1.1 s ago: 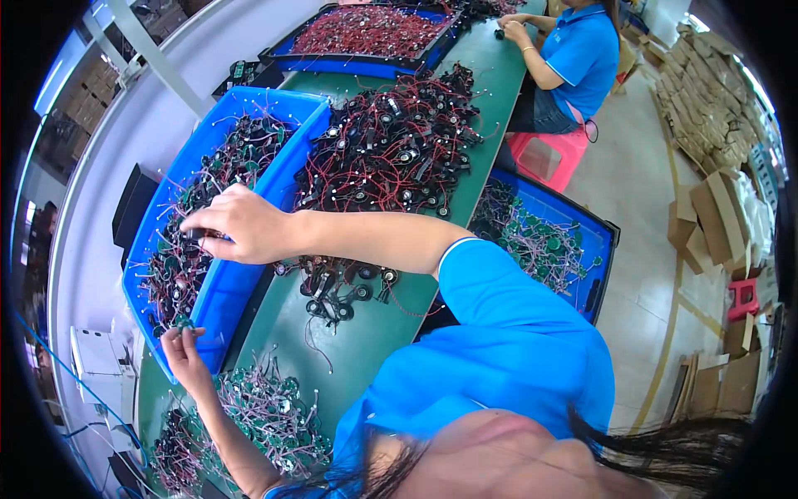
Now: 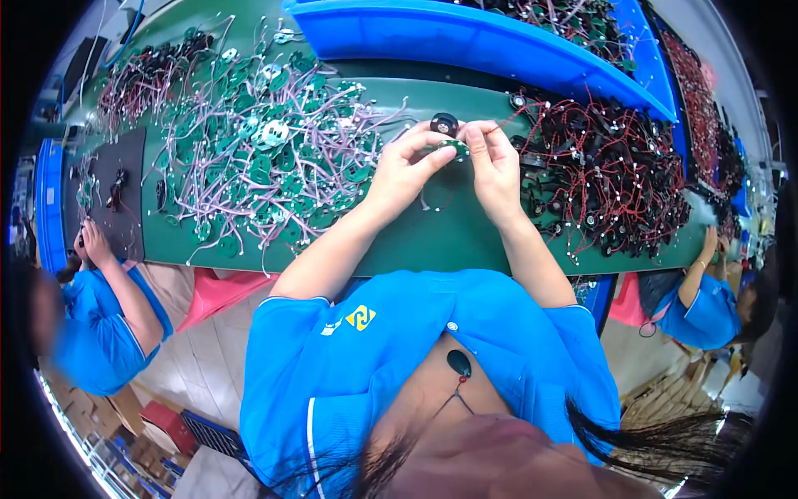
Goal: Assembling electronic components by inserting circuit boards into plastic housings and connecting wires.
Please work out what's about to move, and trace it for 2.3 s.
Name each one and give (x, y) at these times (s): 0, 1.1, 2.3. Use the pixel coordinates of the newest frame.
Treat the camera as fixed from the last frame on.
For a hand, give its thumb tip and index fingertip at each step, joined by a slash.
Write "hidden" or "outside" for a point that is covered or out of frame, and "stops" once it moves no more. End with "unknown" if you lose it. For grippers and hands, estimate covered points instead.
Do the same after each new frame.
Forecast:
small green circuit board with pink wire: (456, 148) (439, 135) (433, 112)
black plastic speaker housing with red wire: (444, 125) (470, 131) (564, 124)
left hand: (445, 154)/(453, 142) (431, 128)/(444, 126) (435, 124)/(439, 118)
right hand: (471, 135)/(463, 131) (485, 126)/(469, 115) (544, 118)/(554, 104)

